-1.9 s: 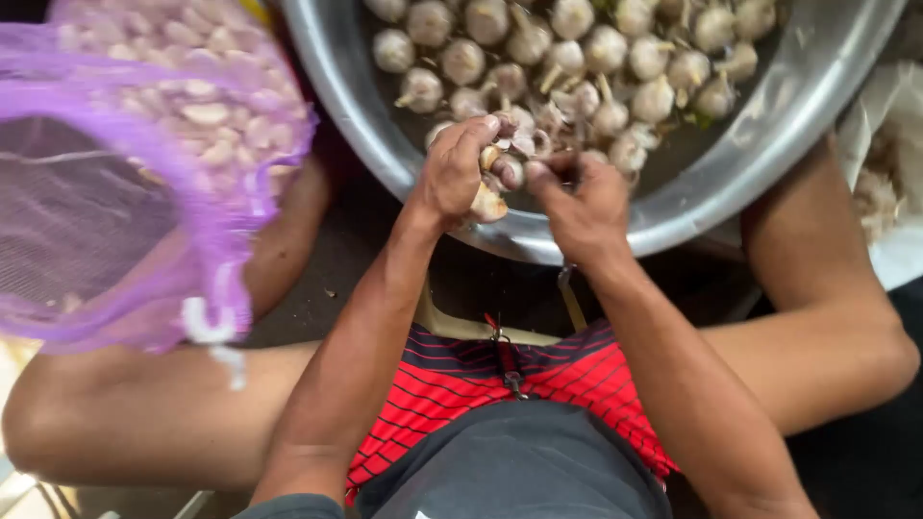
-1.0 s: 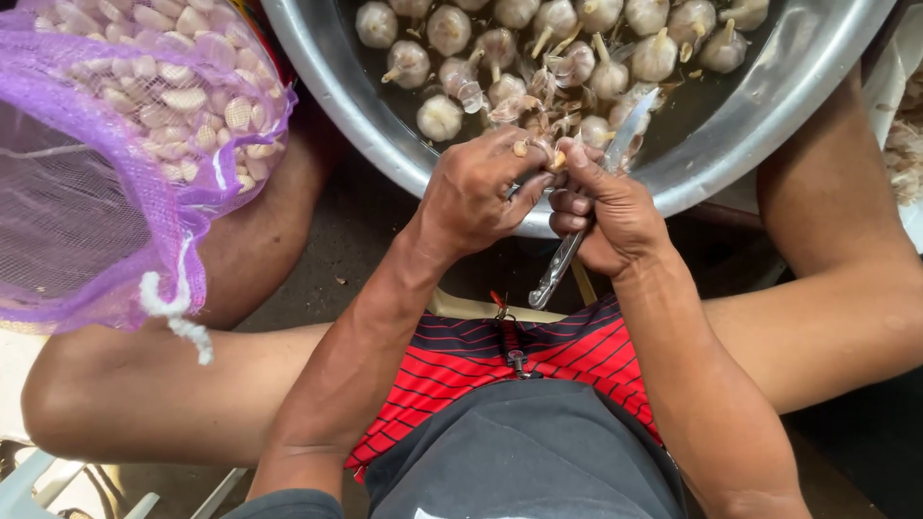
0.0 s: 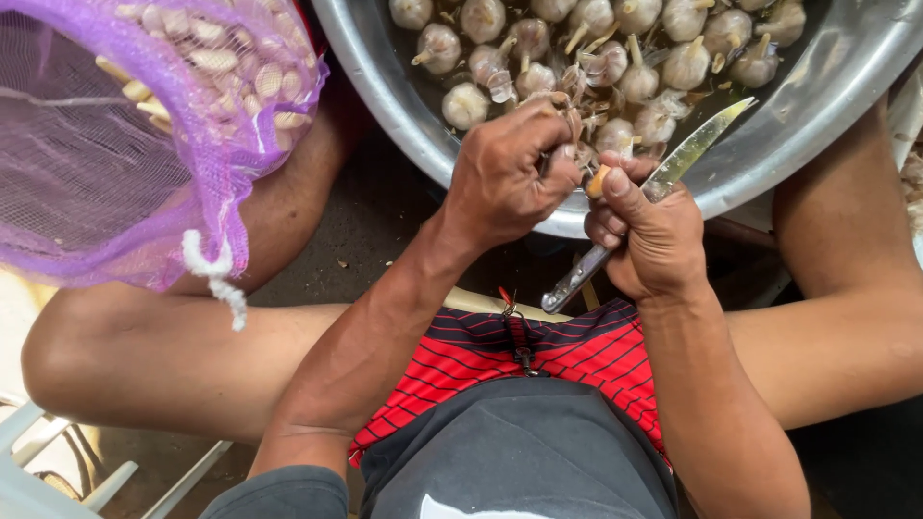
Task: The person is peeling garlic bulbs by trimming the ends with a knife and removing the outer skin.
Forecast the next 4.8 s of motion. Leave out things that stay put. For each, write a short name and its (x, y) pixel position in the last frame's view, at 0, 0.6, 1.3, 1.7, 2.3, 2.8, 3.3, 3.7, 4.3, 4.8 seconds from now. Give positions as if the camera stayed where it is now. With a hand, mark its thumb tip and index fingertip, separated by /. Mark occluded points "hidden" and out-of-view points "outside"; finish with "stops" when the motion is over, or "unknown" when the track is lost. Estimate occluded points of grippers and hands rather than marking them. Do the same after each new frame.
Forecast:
steel knife: (646, 199) (639, 204) (667, 191) (649, 195) (663, 186) (673, 5) (650, 4) (656, 161) (644, 171) (613, 179)
partly opened garlic bulb: (524, 135) (524, 135) hidden hidden hidden (518, 137) (503, 80) (589, 130) (583, 139) (560, 155)
garlic clove: (597, 180) (607, 168) (612, 164) (605, 161) (613, 158) hidden hidden hidden hidden hidden
left hand: (576, 142)/(564, 157) (603, 164)/(602, 162) (600, 176)/(592, 140) (591, 148)/(587, 154) (553, 111)/(561, 122) (542, 75)/(565, 126) (535, 105)/(513, 54) (588, 156)/(579, 105) (569, 132)/(572, 108) (546, 149)/(553, 129)
right hand: (609, 172)/(611, 166) (621, 154)/(626, 165) (621, 173)/(626, 151) (606, 171)/(615, 145) (610, 168)/(618, 143) outside (544, 41)/outside (594, 153)/(608, 104) (580, 166)/(591, 111) (552, 185)/(562, 147)

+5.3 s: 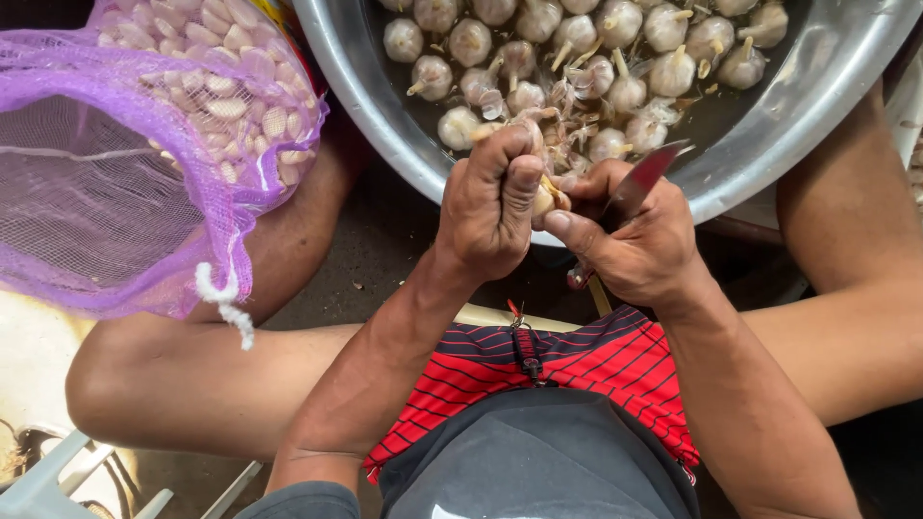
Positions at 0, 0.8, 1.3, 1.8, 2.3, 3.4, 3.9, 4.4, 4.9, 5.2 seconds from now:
steel knife: (620, 206) (656, 200) (585, 191) (588, 191) (601, 214) (608, 235) (617, 247) (664, 216) (661, 228) (661, 227)
slender garlic clove: hidden (578, 170) (564, 157) (568, 169) (588, 177) (598, 191) (584, 173) (595, 184) stops
left hand: (531, 164)/(542, 172) (587, 177)/(580, 165) (578, 170)/(557, 157) (572, 178)/(567, 176) (590, 195)/(601, 195) (601, 214)/(572, 187) (582, 181)/(571, 173) (593, 203)/(591, 173) (581, 193)/(589, 181) (585, 182)/(583, 181)
right hand: (551, 223)/(561, 199) (586, 182)/(594, 174) (583, 205)/(580, 146) (586, 201)/(580, 163) (608, 214)/(612, 195) (626, 225)/(630, 202) (625, 197)/(621, 150) (600, 200)/(624, 161) (602, 197)/(608, 185) (601, 193)/(603, 178)

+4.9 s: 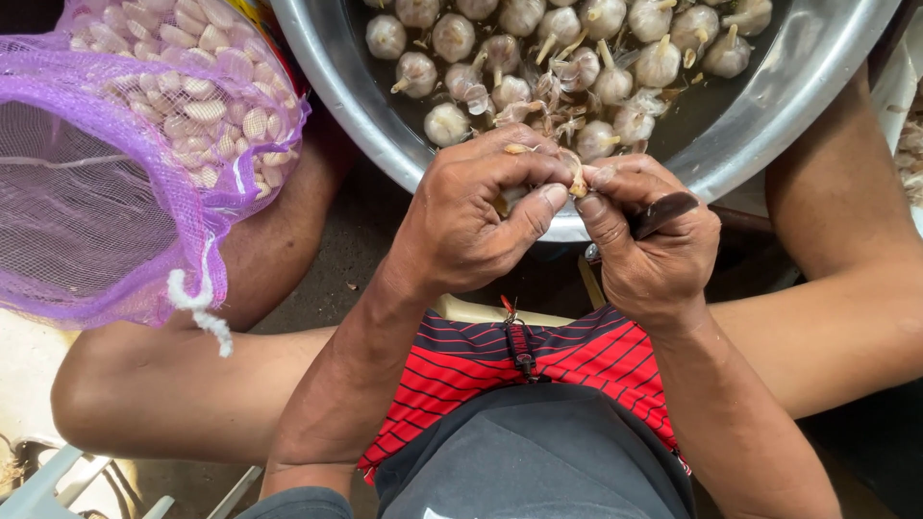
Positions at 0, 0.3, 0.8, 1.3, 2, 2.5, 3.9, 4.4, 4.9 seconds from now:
steel knife: (646, 223) (646, 222) (653, 204) (651, 212) (659, 205) (659, 209) (661, 208) (670, 203) (619, 236)
slender garlic clove: (577, 186) (578, 187) (587, 182) (601, 166) (592, 178) (594, 189) (590, 191) (592, 181) (558, 158)
left hand: (564, 191)/(571, 179) (567, 180)/(565, 179) (572, 174)/(557, 183) (547, 171)/(567, 138) (563, 185)/(577, 179) (536, 166)/(528, 174) (553, 197)/(556, 203) (554, 192)/(569, 141) (548, 167)/(558, 150)
right hand: (586, 194)/(592, 181) (585, 189)/(586, 174) (600, 195)/(601, 175) (614, 178)/(610, 152) (599, 193)/(616, 188) (597, 197)/(599, 181) (594, 196)/(600, 176) (600, 196)/(619, 175) (651, 192)/(592, 127)

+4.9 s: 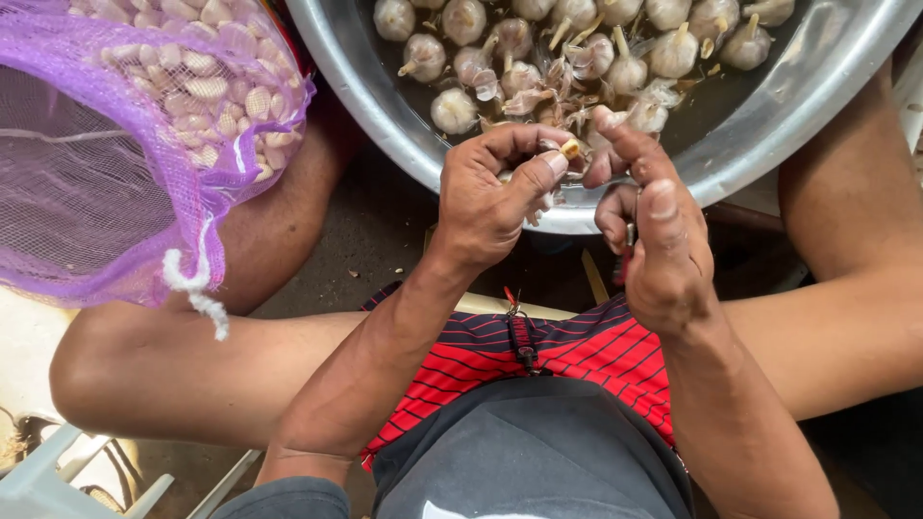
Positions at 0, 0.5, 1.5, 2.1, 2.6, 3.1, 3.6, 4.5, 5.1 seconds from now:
steel knife: (629, 231) (574, 175) (578, 180) (629, 207) (625, 190) (657, 203) (644, 149) (655, 204) (657, 211)
slender garlic clove: (568, 148) (571, 146) (579, 142) (535, 185) outside hidden hidden hidden hidden
left hand: (558, 158)/(568, 141) (558, 162)/(553, 160) (566, 158)/(564, 148) (523, 190)/(528, 182) outside (628, 158)/(621, 143) (574, 186)/(585, 180) (135, 107)/(169, 34) outside
right hand: (665, 186)/(605, 118) (584, 191)/(587, 140) (594, 187)/(590, 144) (648, 143)/(629, 127) (619, 138)/(622, 154) (659, 128)/(637, 158) (619, 147)/(634, 167) (637, 160)/(624, 168) (640, 165)/(620, 172)

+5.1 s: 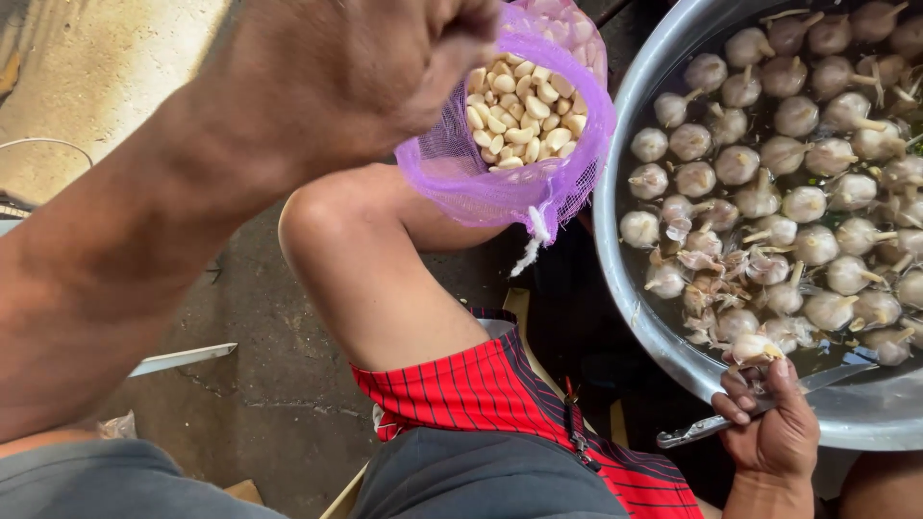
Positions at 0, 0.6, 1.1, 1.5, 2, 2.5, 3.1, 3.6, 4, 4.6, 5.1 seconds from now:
steel knife: (769, 404) (725, 397) (782, 397) (771, 372) (757, 368) (760, 373) (756, 337) (753, 307) (752, 314) (754, 342) (772, 370)
partly opened garlic bulb: (754, 350) (748, 339) (753, 330) (750, 325) (750, 341) (741, 341) hidden hidden hidden hidden hidden
garlic clove: hidden hidden hidden hidden hidden hidden (708, 260) (752, 279) (767, 290) (779, 303) (768, 310)
left hand: (483, 39)/(457, 38) (719, 325)/(756, 319) (748, 349)/(770, 312) (744, 328)/(769, 304) (752, 339)/(763, 337) (720, 328)/(725, 325) (726, 242)/(745, 216) (754, 293)/(773, 263) (769, 294)/(783, 278) (783, 310)/(797, 289) (770, 319)/(774, 299)
right hand: (779, 361)/(755, 355) (751, 357)/(781, 365) (734, 360)/(778, 334) (728, 349)/(761, 319) (731, 338)/(746, 344) (728, 349)/(733, 357) (691, 304)/(691, 292) (754, 325)/(761, 298) (754, 335)/(754, 315) (776, 321)/(765, 317) (803, 334)/(790, 329)

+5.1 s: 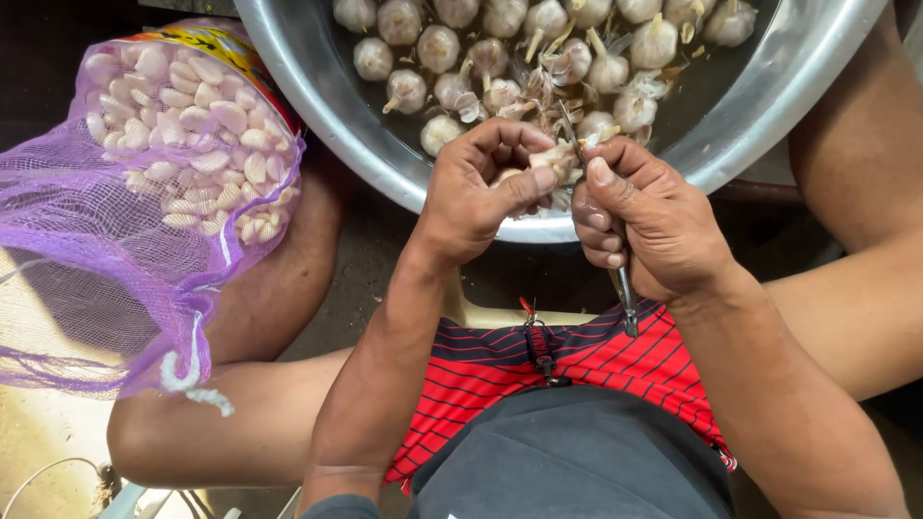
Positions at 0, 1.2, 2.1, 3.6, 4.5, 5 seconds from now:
steel knife: (600, 213) (610, 243) (623, 212) (655, 202) (660, 203) (645, 203)
garlic clove: (552, 163) (593, 164) (587, 156) (594, 191) (588, 186) (587, 179)
left hand: (557, 173)/(551, 144) (573, 190)/(580, 182) (557, 184)/(558, 183) (552, 182)/(554, 164) (565, 199)/(555, 193) (565, 195)/(558, 180)
right hand: (594, 159)/(586, 160) (600, 172)/(613, 182) (595, 163)/(605, 176) (609, 192)/(606, 177) (608, 185)/(614, 178) (596, 187)/(599, 177)

